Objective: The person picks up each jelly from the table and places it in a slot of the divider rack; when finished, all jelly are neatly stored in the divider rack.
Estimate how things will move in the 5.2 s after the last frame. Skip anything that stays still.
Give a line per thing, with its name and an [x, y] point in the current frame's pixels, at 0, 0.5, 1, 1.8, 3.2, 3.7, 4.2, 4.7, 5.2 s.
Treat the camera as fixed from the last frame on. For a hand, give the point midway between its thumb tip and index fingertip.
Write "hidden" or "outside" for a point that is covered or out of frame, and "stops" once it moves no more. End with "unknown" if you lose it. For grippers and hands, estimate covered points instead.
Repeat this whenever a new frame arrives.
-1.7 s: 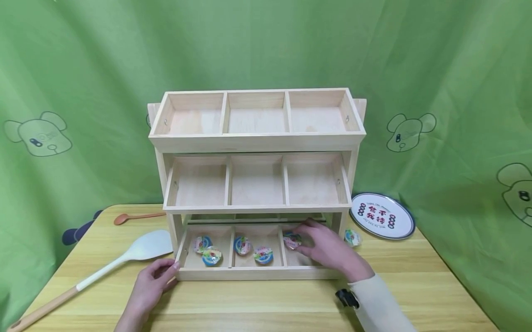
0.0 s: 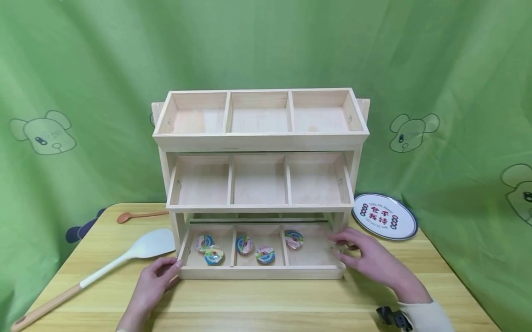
colorful jelly cup with blue lid: [355, 238] [355, 238] [355, 238] [355, 239] [365, 251] [366, 256] [369, 259] [363, 258] [350, 256]
right hand: [344, 245] [358, 245] [362, 239] [361, 236] [370, 250] [371, 255] [373, 256] [368, 256] [357, 254]

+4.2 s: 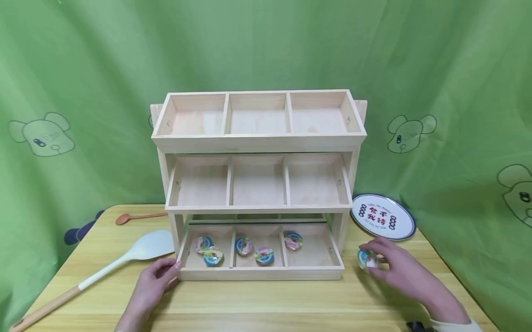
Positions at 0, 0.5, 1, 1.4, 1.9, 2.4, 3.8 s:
colorful jelly cup with blue lid: [367, 259] [361, 258] [349, 256] [338, 253] [324, 252] [319, 251] [312, 251]
right hand: [372, 257] [366, 256] [355, 254] [345, 252] [331, 251] [326, 250] [319, 252]

